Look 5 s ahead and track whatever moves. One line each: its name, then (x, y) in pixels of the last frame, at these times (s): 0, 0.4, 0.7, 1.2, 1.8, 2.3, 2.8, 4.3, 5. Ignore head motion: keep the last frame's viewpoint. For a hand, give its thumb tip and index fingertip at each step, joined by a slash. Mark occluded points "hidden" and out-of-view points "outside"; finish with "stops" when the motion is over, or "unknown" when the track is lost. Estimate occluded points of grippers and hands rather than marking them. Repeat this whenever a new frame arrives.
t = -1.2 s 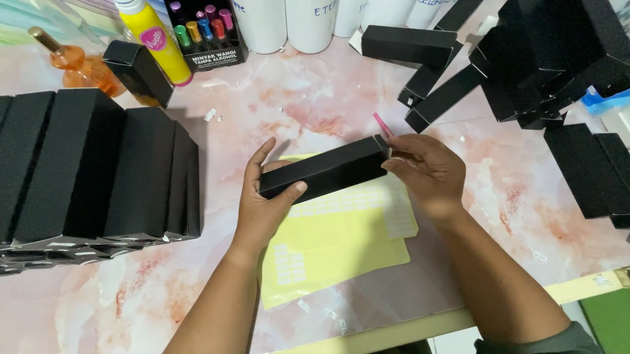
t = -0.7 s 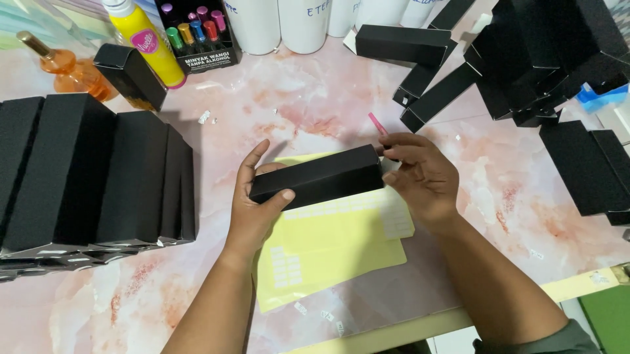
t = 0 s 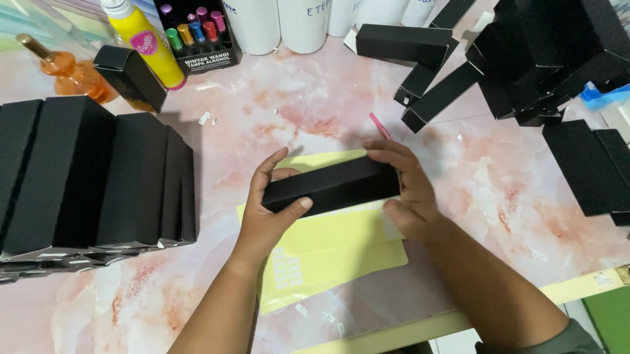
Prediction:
long black cardboard box: (331, 187) (350, 189) (340, 184) (334, 189) (343, 185) (340, 194) (358, 188) (366, 175) (317, 182)
left hand: (312, 205)/(281, 151) (342, 223)/(317, 174) (323, 203)/(317, 192) (317, 202)/(291, 168) (337, 233)/(291, 161) (337, 222)/(282, 153) (325, 222)/(305, 157) (346, 227)/(333, 170) (284, 181)/(264, 172)
right hand: (386, 204)/(372, 152) (422, 150)/(390, 160) (369, 181)/(371, 171) (358, 186)/(364, 156) (379, 157)/(372, 158) (360, 198)/(369, 174) (396, 172)/(400, 149) (359, 195)/(404, 128) (335, 220)/(347, 162)

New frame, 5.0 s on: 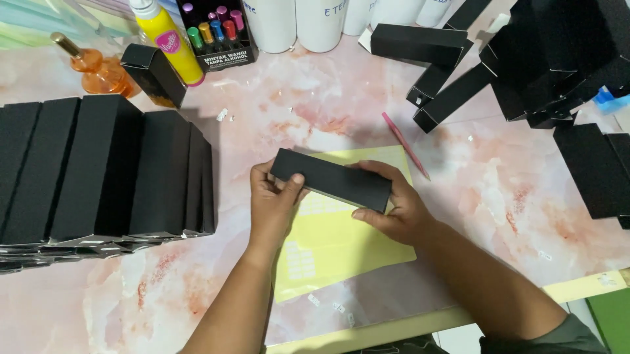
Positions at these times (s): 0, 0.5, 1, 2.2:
long black cardboard box: (331, 180) (338, 189) (341, 192) (261, 150)
left hand: (299, 178)/(280, 169) (327, 196)/(305, 187) (326, 201)/(306, 184) (293, 181)/(259, 147)
right hand: (347, 217)/(360, 161) (387, 200)/(375, 158) (394, 191)/(374, 175) (414, 156)/(424, 147)

